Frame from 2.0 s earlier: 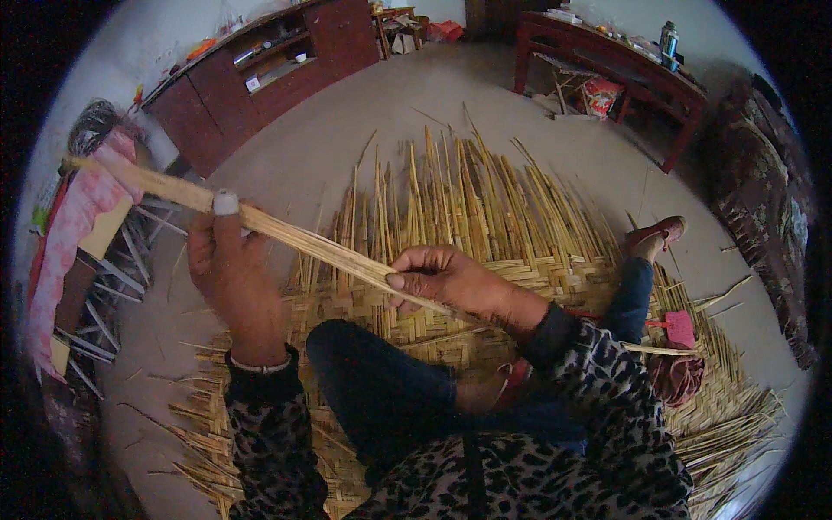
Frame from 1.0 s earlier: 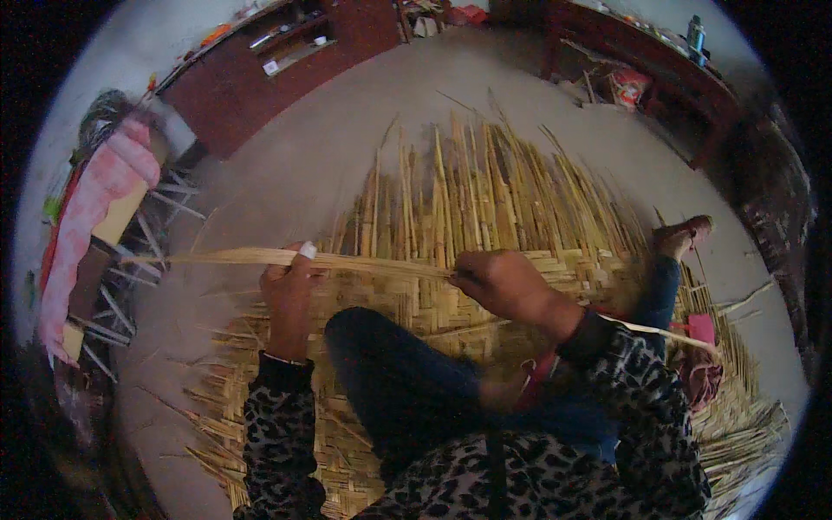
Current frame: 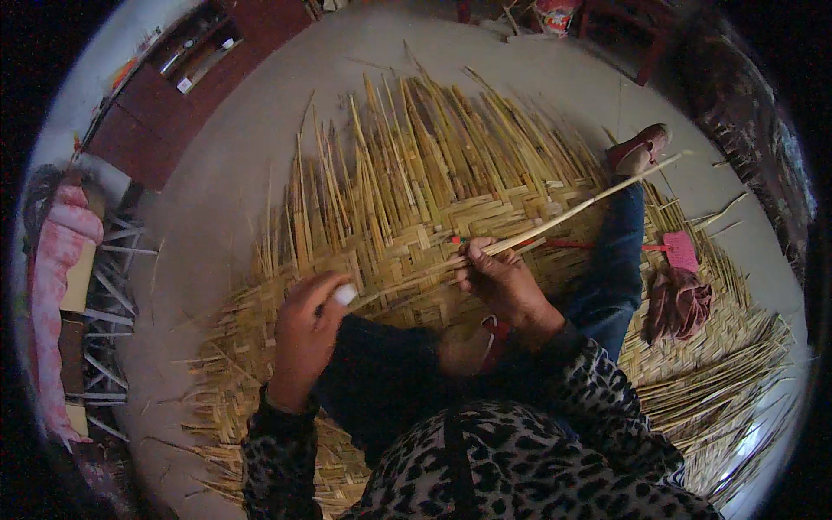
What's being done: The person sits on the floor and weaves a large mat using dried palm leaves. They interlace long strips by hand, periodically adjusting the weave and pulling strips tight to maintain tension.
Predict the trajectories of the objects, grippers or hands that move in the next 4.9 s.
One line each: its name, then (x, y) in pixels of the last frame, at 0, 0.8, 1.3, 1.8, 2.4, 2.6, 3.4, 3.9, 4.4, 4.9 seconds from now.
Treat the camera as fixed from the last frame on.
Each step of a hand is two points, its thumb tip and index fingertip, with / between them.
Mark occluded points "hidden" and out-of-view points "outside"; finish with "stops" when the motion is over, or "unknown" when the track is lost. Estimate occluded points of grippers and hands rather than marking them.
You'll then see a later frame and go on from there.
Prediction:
long dried palm leaf strip: (429, 273) (457, 270) (461, 262) (487, 261) (468, 261) (463, 263) (428, 235) (352, 174) (361, 187) (359, 188)
left hand: (345, 294)/(344, 284) (402, 313)/(398, 304) (414, 303)/(406, 311) (378, 324)/(364, 333) (426, 298)/(420, 301) (424, 305)/(414, 300) (378, 266)/(374, 273) (342, 202)/(348, 207) (364, 220)/(367, 222) (360, 218)/(366, 222)
right hand: (476, 249)/(469, 249) (477, 247)/(469, 245) (462, 250)/(459, 262) (501, 240)/(497, 248) (461, 263)/(459, 263) (453, 264)/(453, 269) (468, 220)/(459, 220) (426, 201)/(426, 202) (414, 204)/(421, 196) (408, 205)/(409, 195)

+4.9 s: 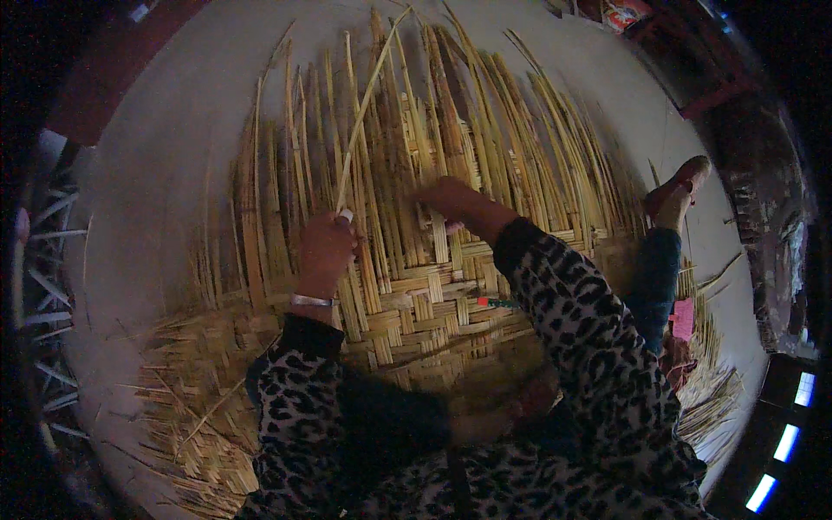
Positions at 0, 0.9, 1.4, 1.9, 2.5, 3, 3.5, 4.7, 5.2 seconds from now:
long dried palm leaf strip: (345, 175) (330, 170) (329, 177) (333, 186) (402, 186) (471, 217) (467, 219) (474, 230) (473, 208)
left hand: (342, 222)/(349, 226) (337, 208)/(335, 210) (339, 212)/(341, 207) (326, 212)/(339, 202) (346, 216)/(347, 214) (337, 236)/(333, 230) (307, 242)/(308, 236) (404, 236)/(401, 213) (475, 226)/(458, 227)
right hand: (417, 223)/(418, 202) (406, 193)/(413, 196) (415, 140)/(389, 152) (371, 163)/(357, 164) (425, 157)/(419, 154) (498, 213)/(486, 207) (500, 211)/(482, 210) (506, 229)/(495, 227) (528, 193)/(524, 187)

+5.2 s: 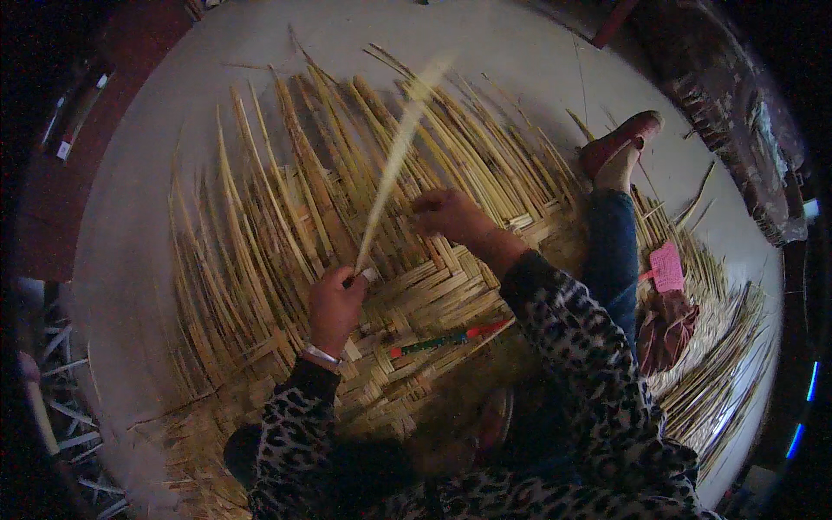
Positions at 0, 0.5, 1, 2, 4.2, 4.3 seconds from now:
long dried palm leaf strip: (363, 257) (344, 251) (343, 250) (341, 257) (418, 214) (416, 214)
left hand: (369, 276)/(356, 281) (359, 275)/(353, 291) (359, 278)/(351, 283) (356, 275)/(352, 281) (434, 220)/(431, 240) (434, 220)/(430, 241)
right hand: (412, 219)/(412, 212) (372, 168)/(380, 156) (378, 182)/(372, 175) (397, 237)/(410, 225) (433, 184)/(443, 171) (432, 186)/(442, 171)

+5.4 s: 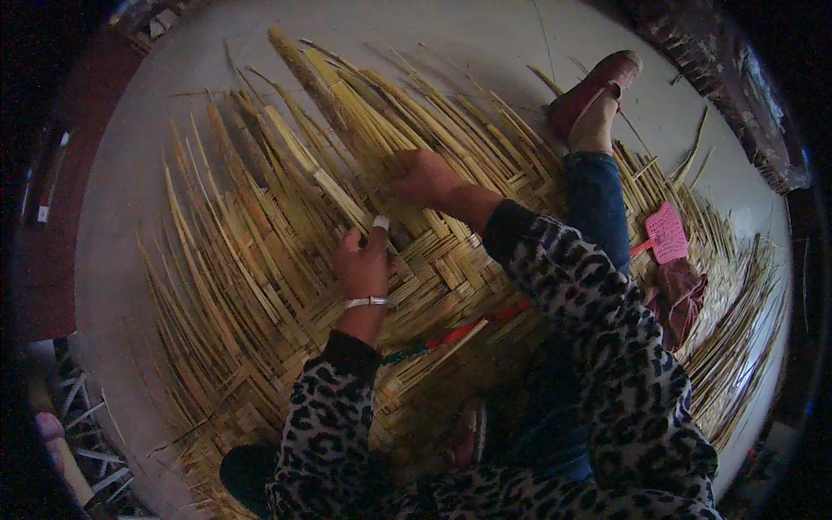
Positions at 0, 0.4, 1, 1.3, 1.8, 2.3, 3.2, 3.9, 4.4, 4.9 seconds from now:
long dried palm leaf strip: (360, 224) (385, 231) (410, 231) (393, 241) (428, 171) (427, 189) (455, 202) (467, 186) (460, 191) (459, 199)
left hand: (380, 222)/(379, 242) (389, 228)/(388, 222) (390, 229)/(380, 212) (460, 202)/(445, 180) (446, 176)/(431, 194) (447, 175)/(429, 187) (442, 220)/(449, 203) (498, 161)/(490, 155) (512, 174)/(497, 170) (506, 179)/(494, 170)
right hand: (385, 195)/(399, 177) (392, 190)/(389, 181) (459, 198)/(461, 191) (537, 142)/(526, 149) (455, 157)/(459, 155) (452, 162)/(454, 156) (498, 175)/(499, 165) (534, 149)/(527, 143) (533, 128)/(527, 129) (493, 122)/(496, 126)

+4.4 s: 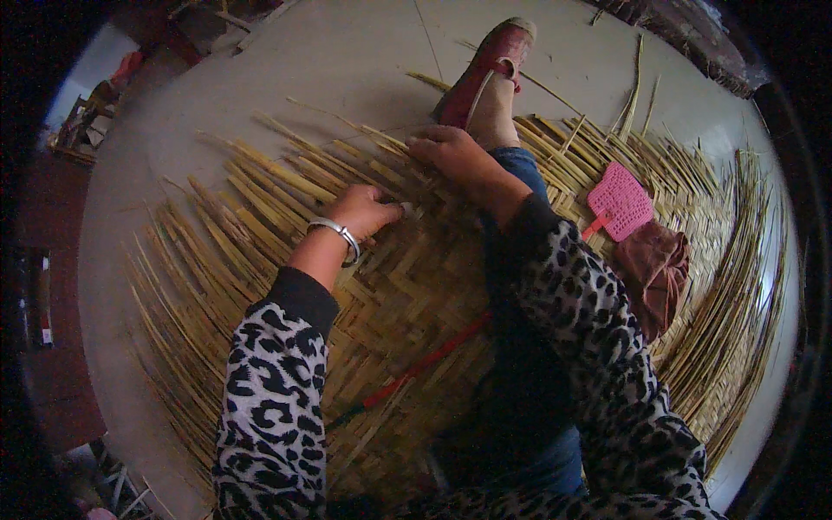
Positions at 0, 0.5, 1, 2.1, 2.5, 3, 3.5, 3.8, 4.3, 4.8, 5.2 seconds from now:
long dried palm leaf strip: (358, 247) (359, 256) (380, 226) (377, 229) (366, 199) (328, 305) (338, 307) (338, 307) (238, 429) (225, 442) (218, 417)
left hand: (402, 211)/(393, 208) (399, 217)/(390, 209) (396, 214)/(391, 199) (399, 212)/(389, 199) (389, 199)/(375, 207) (388, 222)/(377, 207) (416, 245)/(410, 229) (327, 386)/(317, 364) (226, 463)/(217, 455) (192, 463)/(191, 453) (188, 396)/(192, 385)
right hand: (409, 151)/(409, 151) (373, 158)/(385, 156) (371, 176)/(375, 177) (383, 185)/(386, 175) (382, 168)/(385, 162) (396, 180)/(397, 167) (388, 180)/(380, 153) (317, 330)/(284, 313) (237, 433)/(228, 428) (233, 432)/(232, 425) (221, 428)/(220, 415)

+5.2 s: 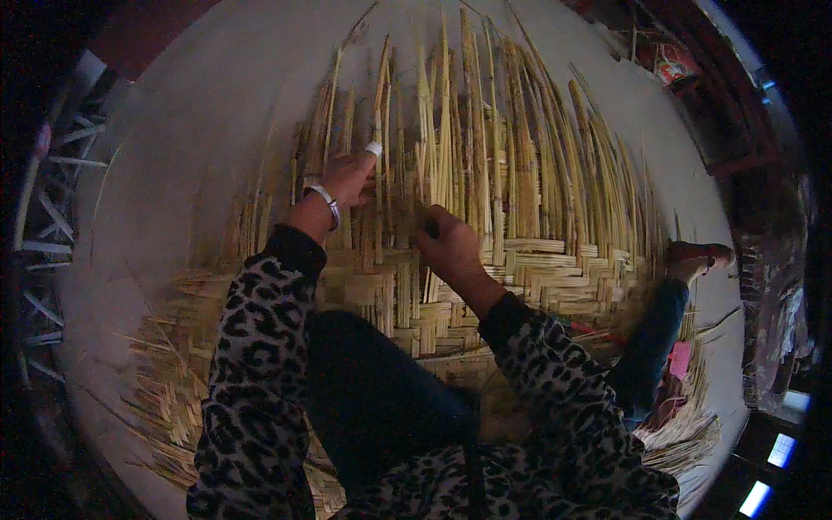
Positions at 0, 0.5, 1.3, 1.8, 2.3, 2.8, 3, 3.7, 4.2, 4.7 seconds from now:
long dried palm leaf strip: (424, 221) (432, 217) (408, 216) (386, 227) (376, 244) (338, 239) (326, 245) (319, 245) (335, 220) (367, 204)
left hand: (378, 164)/(372, 160) (400, 173)/(383, 168) (392, 229)/(390, 225) (333, 213)/(335, 201) (315, 253)/(319, 240) (313, 252)/(317, 239) (315, 265)/(318, 259) (281, 252)/(283, 250) (308, 222)/(306, 212) (341, 180)/(323, 179)
right hand: (415, 233)/(423, 221) (418, 233)/(426, 225) (402, 230)/(405, 215) (398, 236)/(390, 225) (411, 253)/(403, 231) (352, 248)/(349, 234) (330, 254)/(332, 241) (332, 247)/(334, 239) (343, 234)/(351, 232) (359, 221)/(363, 218)

